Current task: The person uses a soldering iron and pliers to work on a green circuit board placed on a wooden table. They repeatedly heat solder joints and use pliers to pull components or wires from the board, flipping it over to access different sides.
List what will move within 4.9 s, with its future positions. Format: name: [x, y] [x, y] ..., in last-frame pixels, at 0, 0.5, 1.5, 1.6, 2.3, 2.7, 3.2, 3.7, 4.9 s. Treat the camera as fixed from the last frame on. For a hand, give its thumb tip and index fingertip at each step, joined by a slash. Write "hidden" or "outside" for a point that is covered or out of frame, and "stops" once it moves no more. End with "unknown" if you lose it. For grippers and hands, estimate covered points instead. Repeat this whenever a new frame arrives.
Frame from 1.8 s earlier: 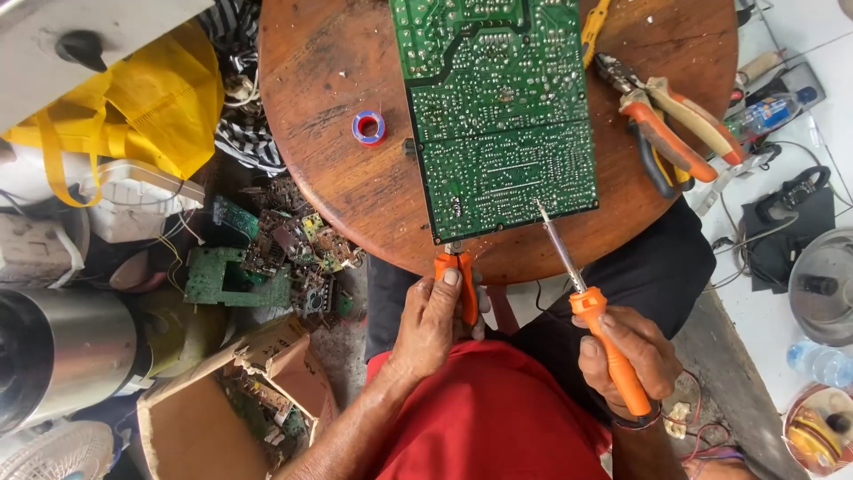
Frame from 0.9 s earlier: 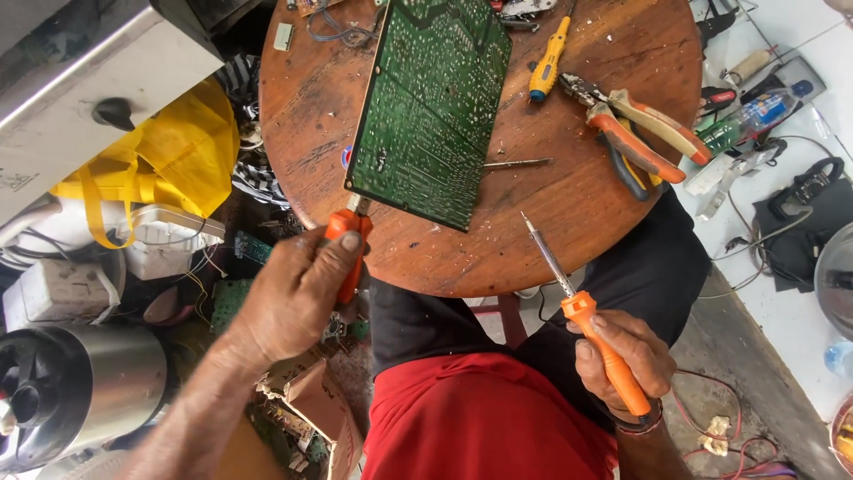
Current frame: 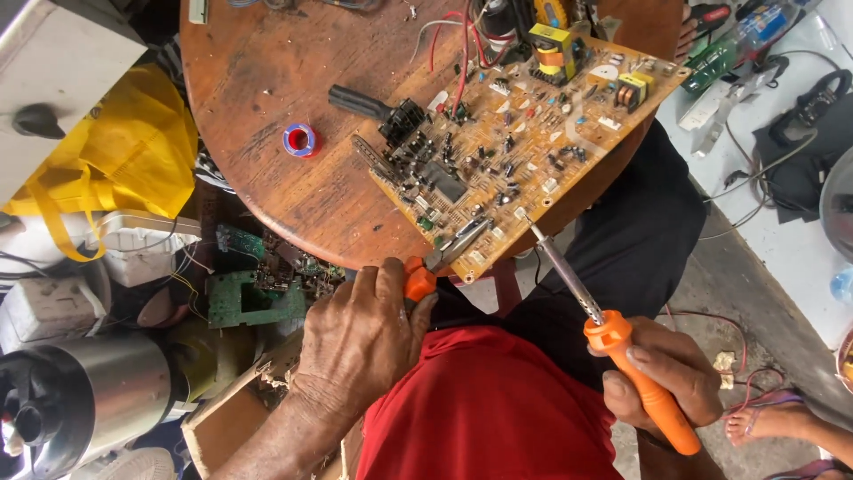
large green and tan circuit board: [520, 133] [513, 135] [510, 127] [509, 127] [378, 46] [388, 66] [376, 120] [381, 121] [392, 127]
orange soldering iron: [608, 333] [610, 294] [535, 163] [535, 163] [540, 248] [527, 242] [500, 305] [472, 311] [472, 309]
orange long-nose pliers: [422, 275] [411, 276] [409, 275] [409, 275] [348, 233] [391, 260] [401, 292] [399, 293] [425, 290]
left hand: [432, 296]/[401, 274] [418, 295]/[394, 268] [415, 294]/[405, 270] [416, 294]/[406, 269] [339, 234]/[383, 257] [372, 274]/[434, 277] [365, 296]/[434, 295] [374, 288]/[431, 305] [398, 285]/[476, 310]
right hand: [615, 377]/[637, 353] [600, 328]/[620, 320] [506, 223]/[530, 186] [508, 224]/[532, 185] [523, 306]/[544, 268] [512, 297]/[528, 260] [505, 369]/[504, 325] [482, 379]/[478, 323] [495, 362]/[488, 314]

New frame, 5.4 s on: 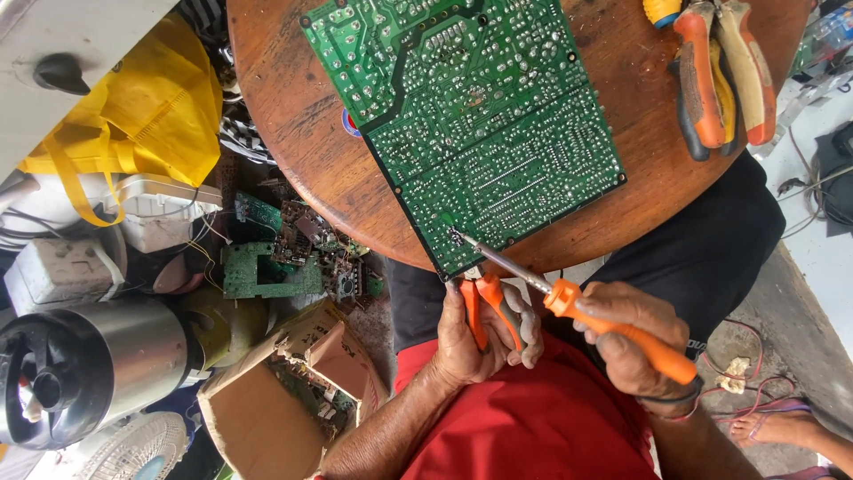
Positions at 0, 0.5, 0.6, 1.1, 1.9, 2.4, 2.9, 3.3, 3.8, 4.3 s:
orange soldering iron: [564, 299] [567, 278] [567, 273] [546, 285] [562, 295] [549, 290] [544, 291] [538, 295] [542, 285] [559, 277]
orange long-nose pliers: [482, 295] [477, 295] [476, 296] [462, 294] stops
left hand: [453, 287]/[520, 310] [450, 285]/[510, 305] [449, 284]/[509, 306] [436, 281]/[499, 307] [435, 282]/[500, 304] [430, 277]/[494, 304] [432, 277]/[494, 306] [430, 276]/[492, 310] [433, 275]/[493, 308] [431, 275]/[491, 303]
right hand: [605, 339]/[583, 305] [611, 307]/[582, 282] [615, 295]/[590, 273] [573, 316]/[553, 291] [590, 335]/[577, 314] [576, 330]/[562, 309] [569, 331]/[560, 309] [561, 334]/[553, 308] [578, 318]/[561, 292] [595, 311]/[576, 287]

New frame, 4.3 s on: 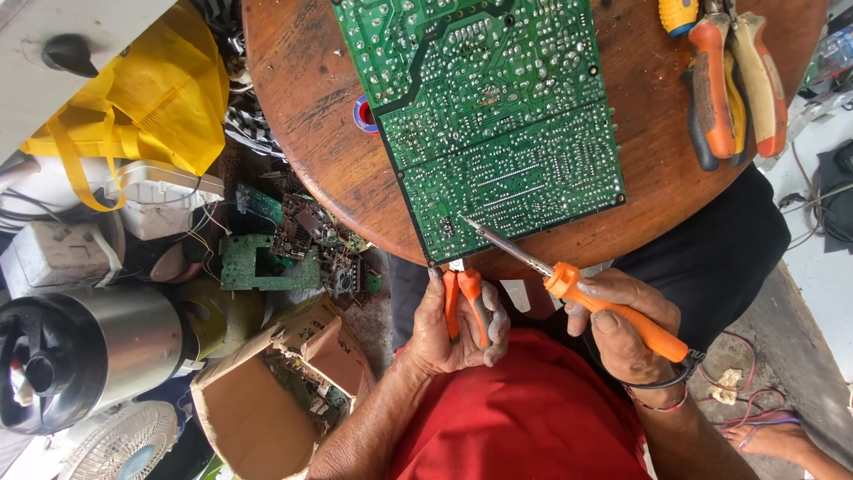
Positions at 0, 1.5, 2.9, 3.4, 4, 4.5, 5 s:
large green and tan circuit board: [478, 109] [501, 113] [507, 106] [507, 107] [506, 106] [511, 109] [512, 109]
orange soldering iron: [564, 280] [566, 328] [544, 331] [547, 333] [544, 330] [566, 340] [562, 340]
orange long-nose pliers: [462, 288] [477, 292] [492, 292] stops
left hand: [434, 273]/[494, 304] [450, 277]/[506, 312] [460, 276]/[540, 318] [460, 275]/[540, 313] [461, 275]/[542, 319] [466, 282]/[537, 313] [467, 281]/[544, 321]
right hand: [599, 315]/[581, 290] [583, 371]/[586, 338] [545, 371]/[548, 347] [549, 372]/[553, 349] [545, 369]/[547, 346] [557, 375]/[568, 357] [567, 382]/[569, 360]

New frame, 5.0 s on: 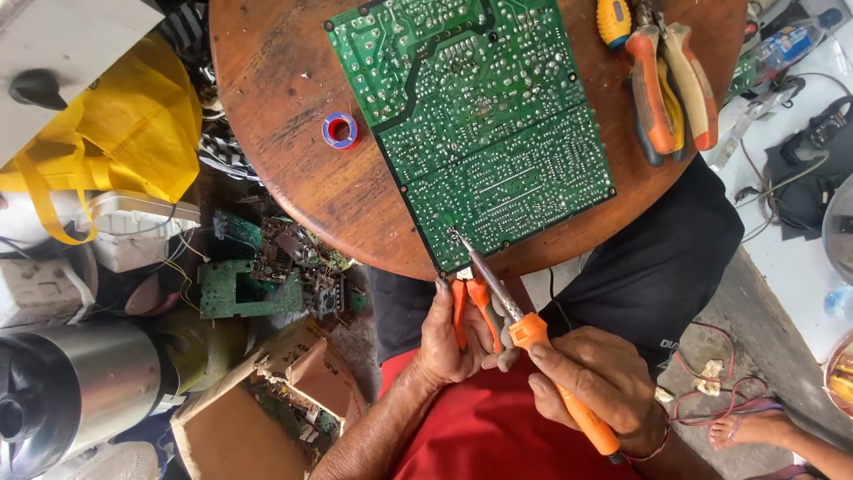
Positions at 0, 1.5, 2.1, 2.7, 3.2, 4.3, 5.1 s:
orange soldering iron: [529, 332] [526, 331] [523, 331] [537, 324] [533, 328] [521, 318] [541, 198]
left hand: [441, 285]/[517, 319] [442, 285]/[521, 315] [444, 286]/[519, 318] [445, 285]/[515, 312] [441, 282]/[507, 311] [441, 283]/[516, 304] [435, 273]/[495, 285]
right hand: [537, 372]/[537, 350] [531, 370]/[532, 347] [532, 360]/[531, 342] [550, 364]/[550, 337] [555, 360]/[548, 334] [529, 363]/[529, 334] [523, 231]/[529, 221]

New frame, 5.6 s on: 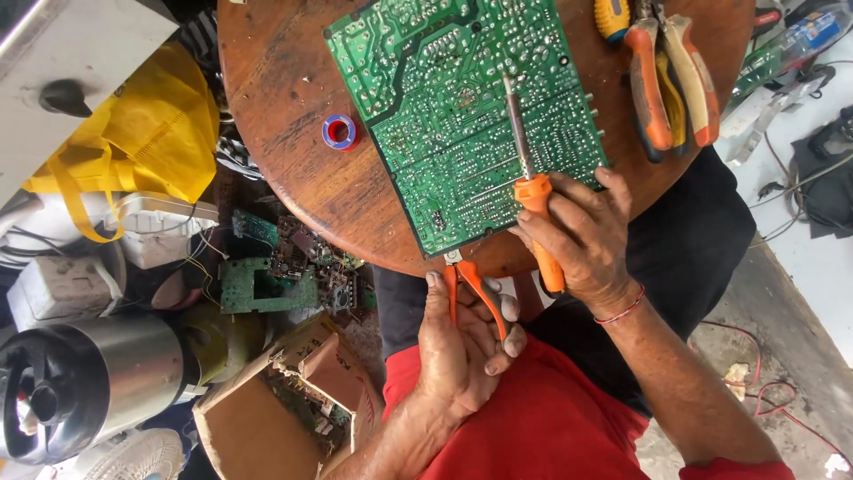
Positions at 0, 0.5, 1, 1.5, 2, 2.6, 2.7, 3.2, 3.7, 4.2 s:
orange soldering iron: [533, 192] [535, 253] [520, 262] [519, 259] [508, 267] [515, 246] [514, 246] [489, 263] [512, 261] [503, 249]
orange long-nose pliers: [462, 280] [456, 277] [447, 273] [444, 273] [439, 272] [438, 272] [436, 273] [427, 271] stops
left hand: [430, 273]/[489, 289] [423, 267]/[487, 283] [414, 267]/[478, 279] [412, 267]/[474, 280] [409, 266]/[471, 279] [406, 267]/[467, 281] [405, 266]/[466, 282] [397, 263]/[459, 278] stops
right hand: [514, 218]/[521, 218] [538, 307]/[537, 270] [551, 287]/[540, 265] [547, 283]/[534, 265] [527, 300]/[512, 277] [543, 271]/[528, 247] [544, 267]/[531, 240] [510, 287]/[494, 285] [536, 290]/[528, 270] [526, 269]/[508, 247]

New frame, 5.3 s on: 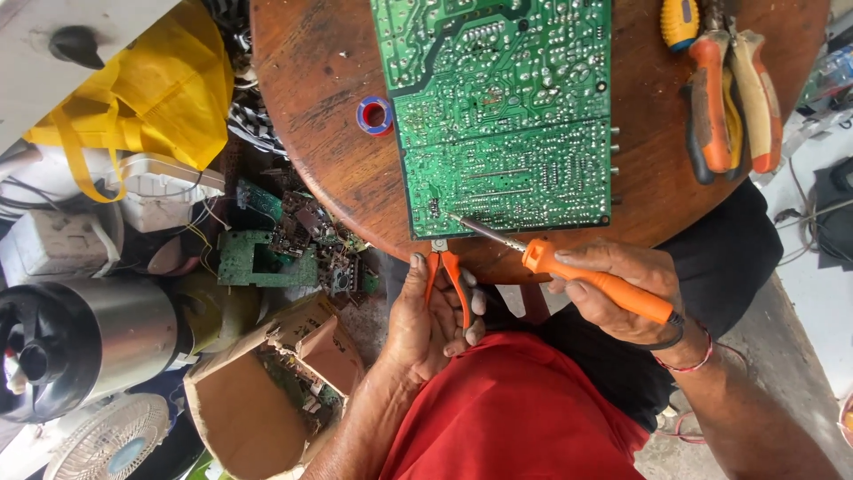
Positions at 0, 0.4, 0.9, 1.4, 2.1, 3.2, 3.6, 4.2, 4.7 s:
orange soldering iron: [541, 256] [523, 257] [526, 243] [511, 256] [515, 261] [510, 248] [505, 254] [525, 258] [503, 249]
right hand: [560, 285]/[557, 261] [548, 285]/[540, 260] [549, 276]/[540, 243] [533, 285]/[526, 255] [539, 292]/[536, 271] [533, 278]/[522, 253] [518, 283]/[509, 257] [547, 290]/[544, 261] [521, 272]/[511, 250]

